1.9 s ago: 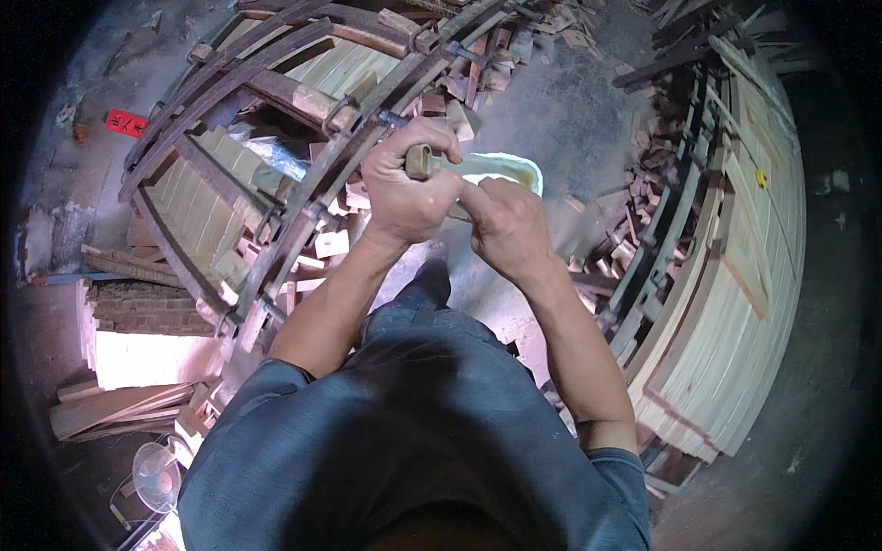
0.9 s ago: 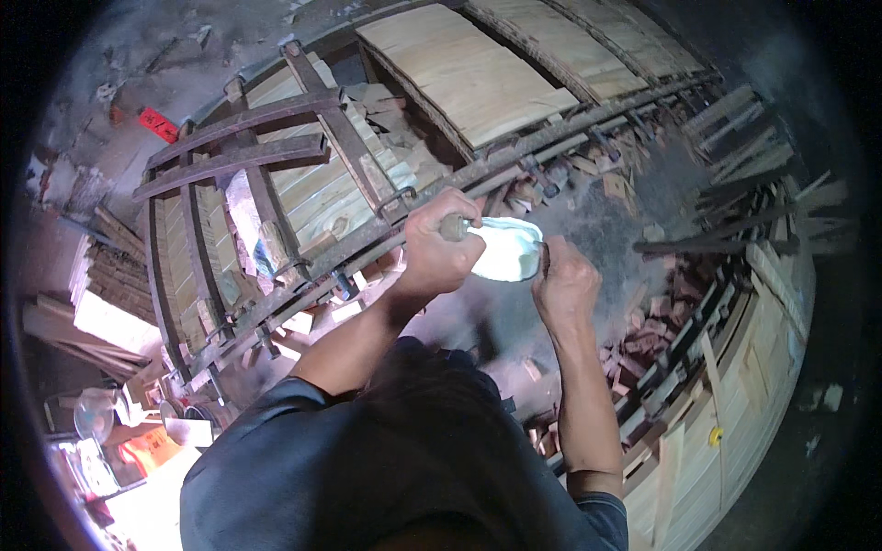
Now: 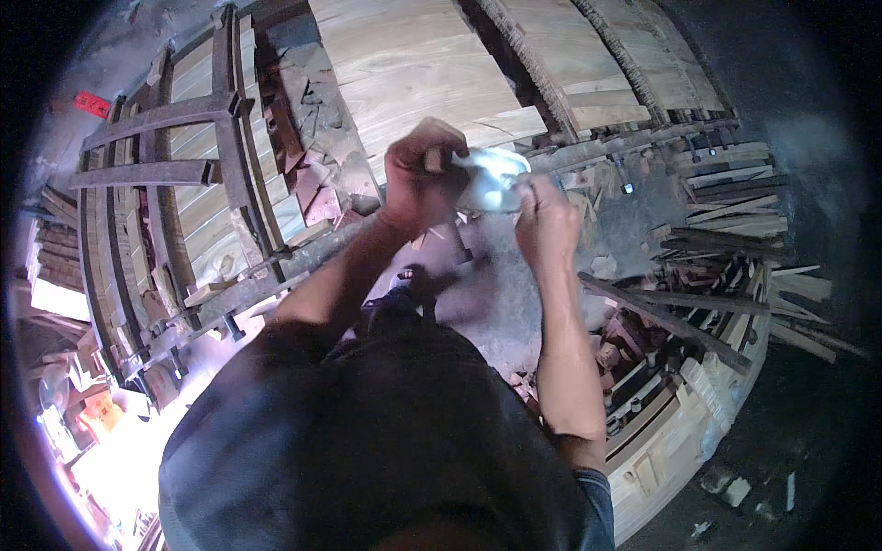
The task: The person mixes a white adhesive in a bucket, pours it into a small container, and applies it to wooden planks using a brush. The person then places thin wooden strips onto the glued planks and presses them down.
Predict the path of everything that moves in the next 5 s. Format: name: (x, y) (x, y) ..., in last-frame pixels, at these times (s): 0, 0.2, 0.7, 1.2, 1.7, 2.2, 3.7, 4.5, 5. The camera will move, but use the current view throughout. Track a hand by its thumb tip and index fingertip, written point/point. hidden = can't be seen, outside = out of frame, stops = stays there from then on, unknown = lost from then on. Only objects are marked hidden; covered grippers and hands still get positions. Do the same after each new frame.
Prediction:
cut plastic jug of white glue: (485, 179) (488, 137) (481, 95) (475, 96) (476, 92) (479, 93) (470, 97) (474, 98) (481, 99)
glue brush: (518, 186) (507, 146) (489, 91) (472, 92) (479, 98) (485, 105) hidden hidden (490, 108)
left hand: (457, 175)/(459, 159) (465, 127)/(468, 110) (458, 92)/(459, 80) (457, 74)/(451, 77) (460, 71)/(454, 82) (468, 75)/(463, 81) (454, 75)/(450, 85) (461, 70)/(455, 79) (465, 69)/(457, 78)
right hand: (520, 194)/(520, 186) (532, 143)/(528, 135) (494, 95)/(489, 95) (480, 95)/(473, 94) (479, 111)/(470, 108) (489, 114)/(484, 109) (473, 108)/(461, 105) (475, 97)/(469, 97) (498, 105)/(497, 103)

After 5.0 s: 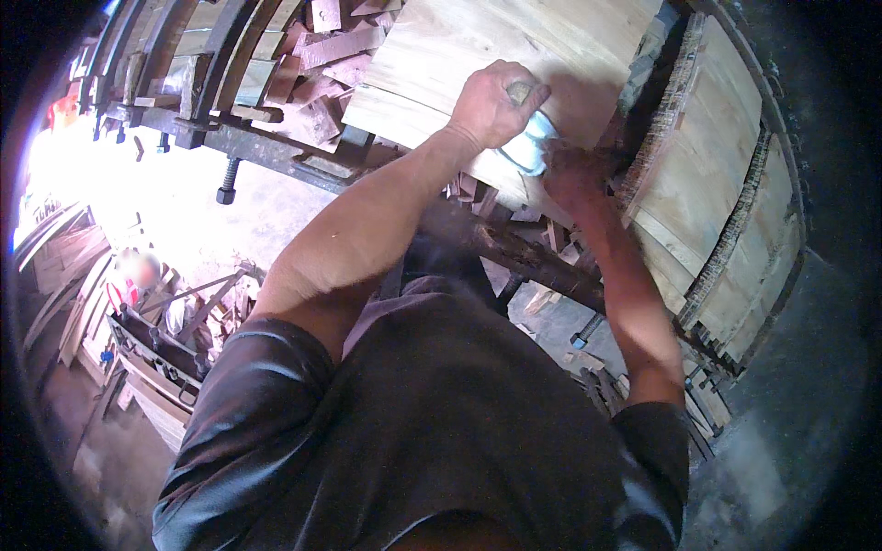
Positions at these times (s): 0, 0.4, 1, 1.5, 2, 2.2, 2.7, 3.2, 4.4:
cut plastic jug of white glue: (526, 141) (522, 144) (530, 141) (532, 128) (521, 124) (519, 125) (515, 124) (532, 135) (530, 137)
left hand: (550, 92)/(534, 90) (550, 92)/(534, 90) (551, 93)/(535, 92) (538, 89)/(524, 89) (529, 81)/(518, 88) (533, 79)/(522, 85) (536, 84)/(523, 87) (542, 91)/(527, 89) (549, 99)/(534, 96)
right hand: (552, 158)/(558, 154) (544, 131)/(545, 126) (549, 162)/(553, 149) (523, 148)/(522, 136) (521, 148)/(510, 136) (531, 136)/(523, 120) (521, 142)/(516, 130) (553, 155)/(543, 139) (539, 161)/(545, 164)

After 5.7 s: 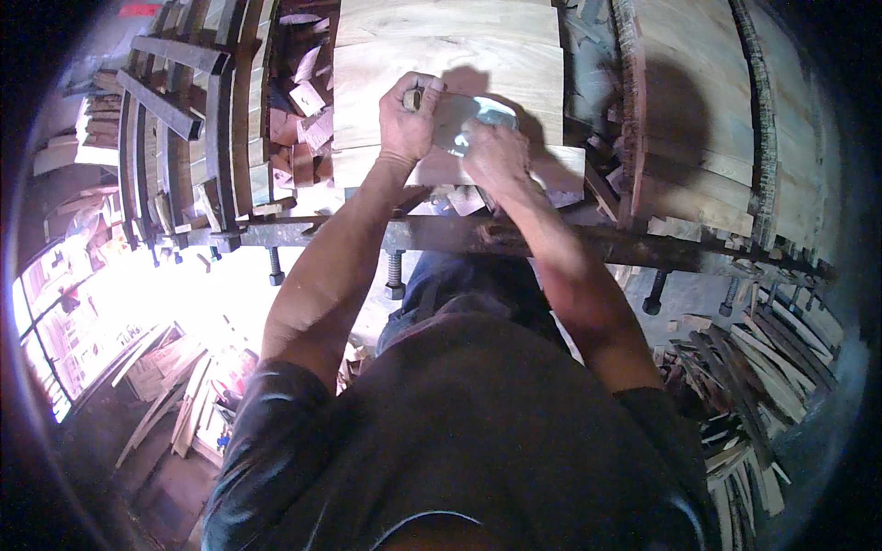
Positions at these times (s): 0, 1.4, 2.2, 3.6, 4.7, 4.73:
cut plastic jug of white glue: (466, 121) (462, 119) (489, 135) (480, 122) (594, 95) (606, 98)
left hand: (444, 81)/(441, 89) (451, 82)/(446, 88) (463, 83)/(455, 85) (450, 92)/(444, 93) (582, 58)/(563, 22) (601, 61)/(584, 22)
right hand: (484, 138)/(477, 130) (483, 118)/(480, 113) (510, 131)/(516, 126) (512, 176)/(498, 152) (557, 63)/(568, 42) (579, 62)/(591, 44)

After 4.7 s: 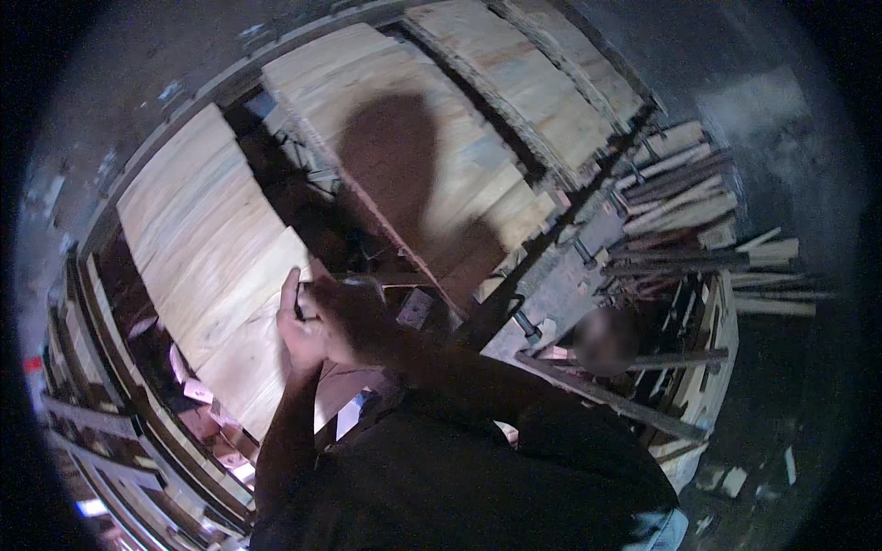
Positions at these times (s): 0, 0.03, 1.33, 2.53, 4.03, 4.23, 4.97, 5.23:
cut plastic jug of white glue: (356, 292) (363, 284) (430, 179) stops
curved pale wooden plank: (174, 165) (174, 165) (174, 165) (171, 175) (254, 320) (233, 325) (186, 422) (227, 487)
left hand: (325, 300)/(295, 270) (335, 286)/(305, 255) (149, 262)/(143, 261) (121, 247)/(115, 253) (212, 398)/(207, 393) (194, 414)/(187, 406) (214, 535)/(193, 531) outside
right hand: (315, 329)/(308, 308) (324, 316)/(319, 296) (299, 155)/(297, 144) (243, 121)/(248, 118) (334, 261)/(336, 249) (328, 251)/(331, 234) (242, 337)/(216, 300) (231, 427)/(199, 397)

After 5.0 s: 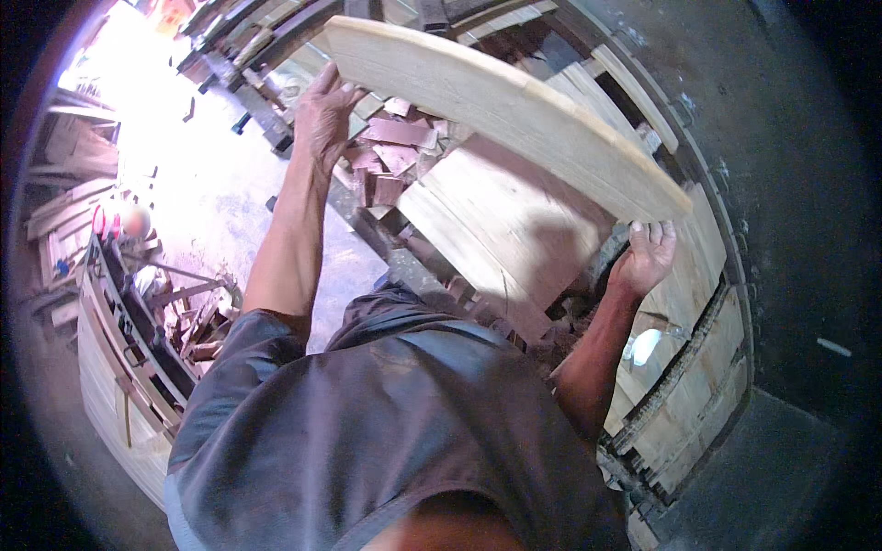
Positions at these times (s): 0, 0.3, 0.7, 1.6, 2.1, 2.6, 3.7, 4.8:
glue brush: (628, 351) (628, 351) (628, 351) (628, 351) (628, 351) (628, 351) (627, 349) (632, 381)
curved pale wooden plank: (510, 113) (438, 147) (389, 154) (507, 169) (514, 194) (517, 222) (523, 217) (519, 212)
left hand: (358, 88)/(349, 56) (258, 97)/(280, 62) (224, 126)/(233, 89) (369, 136)/(378, 133) (430, 150)/(435, 138) (426, 168)/(440, 149) (426, 149)/(423, 121) (379, 197)/(368, 179)
right hand: (636, 225)/(658, 209) (607, 209)/(656, 203) (572, 215)/(628, 204) (629, 224)/(624, 213) (603, 260)/(614, 250) (588, 298)/(602, 289) (628, 357)/(633, 354) (636, 398)/(629, 397)

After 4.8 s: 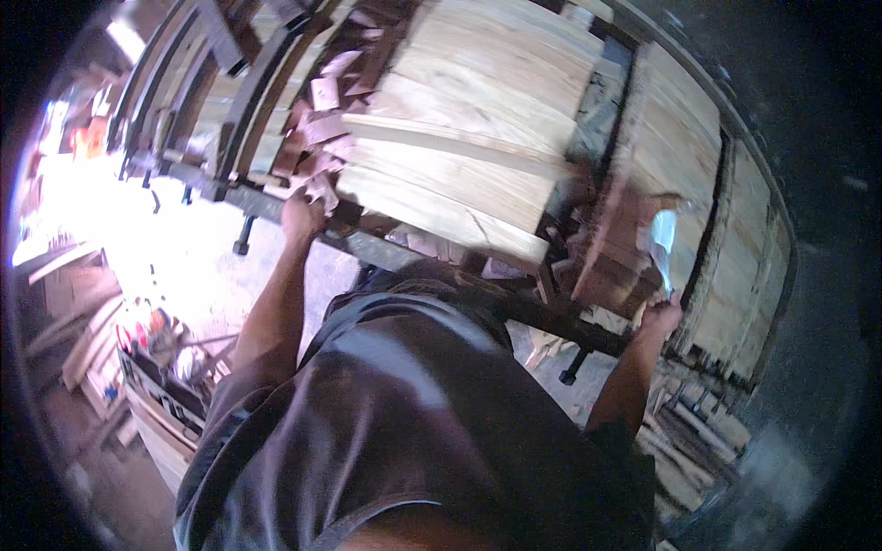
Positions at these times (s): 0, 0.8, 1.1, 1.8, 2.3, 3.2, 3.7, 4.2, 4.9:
glue brush: (664, 273) (371, 114) (382, 117) (514, 148) (585, 169) (314, 120) (358, 123) (539, 163) (574, 171)
right hand: (676, 290)/(667, 291) (405, 101)/(408, 98) (412, 104)/(415, 102) (547, 149)/(550, 146) (608, 176)/(611, 174) (338, 128)/(337, 118) (393, 139)/(393, 128) (562, 182)/(566, 178) (583, 188)/(585, 185)

